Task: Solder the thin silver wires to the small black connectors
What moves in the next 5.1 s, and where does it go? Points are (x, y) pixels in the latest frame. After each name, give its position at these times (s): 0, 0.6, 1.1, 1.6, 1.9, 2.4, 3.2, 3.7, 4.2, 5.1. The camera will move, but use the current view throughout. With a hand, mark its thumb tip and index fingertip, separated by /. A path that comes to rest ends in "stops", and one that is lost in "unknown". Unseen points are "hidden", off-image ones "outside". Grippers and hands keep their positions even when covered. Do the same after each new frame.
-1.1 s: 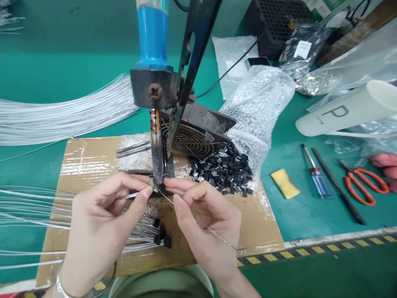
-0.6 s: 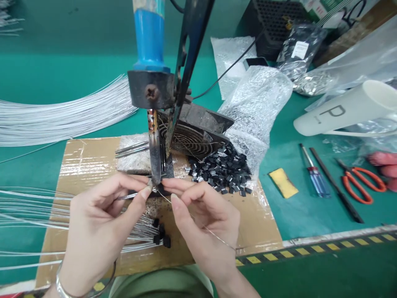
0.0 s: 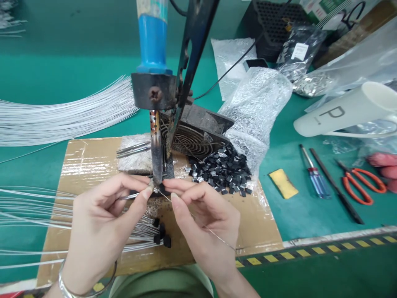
thin solder wire: (208, 229) (207, 229) (205, 230) (202, 230) (202, 230) (198, 229) stops

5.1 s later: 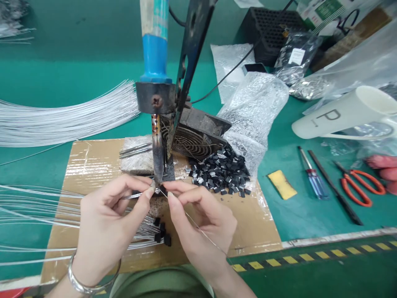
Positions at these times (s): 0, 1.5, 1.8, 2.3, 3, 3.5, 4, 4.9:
thin solder wire: (197, 227) (194, 228) (194, 228) (257, 201) (242, 201) (239, 200) (198, 234) (197, 251)
thin silver wires: (134, 196) (134, 198) (135, 198) (117, 211) (117, 211) (117, 211) (117, 211) hidden
small black connector: (163, 190) (162, 191) (162, 192) (157, 226) stops
thin silver wires: hidden hidden hidden hidden hidden (61, 151) (94, 228) (118, 228)
left hand: (153, 193)/(153, 194) (150, 195)/(151, 198) (151, 194)/(153, 197) (117, 194)/(121, 189) (111, 124)/(112, 130) (87, 136)/(85, 138) (122, 220)/(120, 230) (131, 227)/(135, 225)
right hand: (171, 200)/(171, 212) (167, 200)/(167, 209) (169, 201)/(168, 212) (280, 193)/(241, 188) (249, 188)/(226, 193) (245, 189)/(225, 195) (188, 229)/(178, 209) (179, 235)/(170, 212)

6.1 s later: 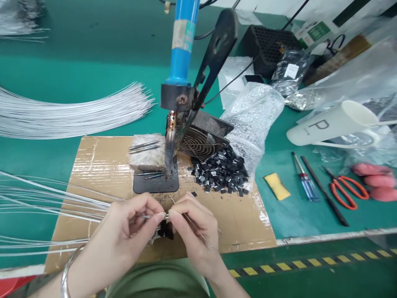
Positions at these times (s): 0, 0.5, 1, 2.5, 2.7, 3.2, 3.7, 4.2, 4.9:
thin solder wire: (192, 223) (200, 202) (200, 218) (197, 212) stops
thin silver wires: (144, 216) (142, 205) (141, 208) (145, 210) (145, 210) (145, 209) (145, 208) stops
left hand: (162, 210)/(158, 226) (163, 203)/(158, 210) (164, 205)/(161, 214) (166, 207)/(159, 219) (169, 209)/(160, 221) (167, 203)/(158, 220) (167, 206)/(158, 221) (162, 204)/(163, 215) (163, 202)/(164, 210)
right hand: (174, 210)/(174, 229) (208, 193)/(181, 204) (172, 207)/(167, 214) (171, 206)/(168, 210) (171, 206)/(168, 210) (171, 206)/(168, 209) (171, 206)/(169, 209) (175, 201)/(169, 205) (174, 200)/(169, 206)

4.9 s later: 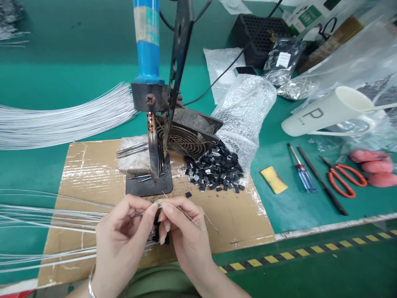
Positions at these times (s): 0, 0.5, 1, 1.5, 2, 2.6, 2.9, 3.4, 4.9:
thin solder wire: (191, 216) (192, 214) (191, 217) (190, 217) (192, 209) (194, 213) (203, 221) (216, 231) (201, 224)
small black connector: (189, 195) (189, 195) (189, 195) (189, 195) (189, 195) (189, 195) (189, 195) (189, 195) (163, 207)
left hand: (155, 207)/(156, 215) (149, 205)/(152, 213) (151, 208)/(151, 213) (149, 209)/(148, 215) (152, 212)/(152, 219) (149, 210)/(148, 215) (148, 205)/(148, 209) (144, 206)/(145, 206) (158, 207)/(158, 216)
right hand: (165, 205)/(160, 211) (167, 201)/(158, 201) (161, 205)/(159, 207) (161, 206)/(159, 211) (164, 210)/(165, 217) (165, 205)/(159, 209) (203, 191)/(176, 199) (189, 194)/(189, 195) (164, 202)/(156, 200)

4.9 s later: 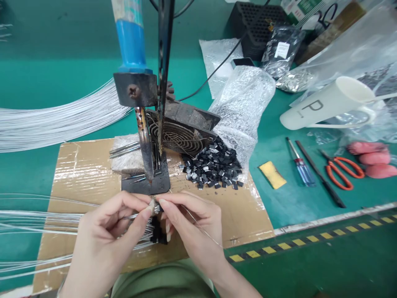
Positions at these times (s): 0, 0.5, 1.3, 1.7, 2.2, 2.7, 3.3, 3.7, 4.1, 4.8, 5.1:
thin solder wire: (198, 224) (184, 205) (205, 228) (204, 224) (204, 224) (204, 224) (202, 227) stops
thin silver wires: (132, 216) (131, 209) (128, 197) stops
small black connector: (159, 208) (159, 199) (156, 187) stops
left hand: (154, 209)/(154, 217) (149, 203)/(150, 210) (147, 191)/(148, 196) stops
right hand: (160, 203)/(152, 201) (189, 199)/(170, 184) (170, 202)/(176, 213) (170, 199)/(175, 212) (167, 198)/(173, 210) stops

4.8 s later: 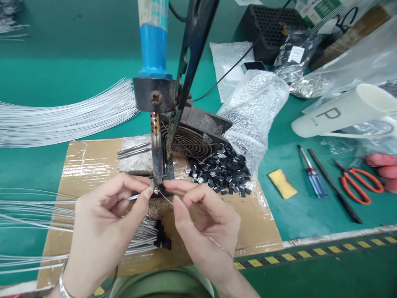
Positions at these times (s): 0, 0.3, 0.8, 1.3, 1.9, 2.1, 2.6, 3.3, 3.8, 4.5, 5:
thin solder wire: (208, 237) (208, 236) (208, 236) (207, 236) (204, 234) (203, 233) (200, 233) (198, 232) (198, 231) (197, 231) (214, 222)
left hand: (149, 193)/(153, 195) (151, 192)/(155, 196) (151, 194)/(154, 195) (151, 194)/(153, 197) (149, 194)/(152, 196) (150, 194)/(153, 197) (150, 194)/(152, 198) (150, 195)/(153, 197) (150, 196)/(154, 197) (148, 198)/(149, 200) (148, 199)/(149, 205)
right hand: (172, 202)/(178, 217) (173, 202)/(179, 216) (172, 202)/(179, 217) (172, 201)/(177, 216) (171, 203)/(176, 216) (171, 202)/(177, 215) (170, 203)/(176, 216) (170, 202)/(174, 216) (171, 201)/(173, 216) (170, 201)/(172, 215) (193, 192)/(193, 205)

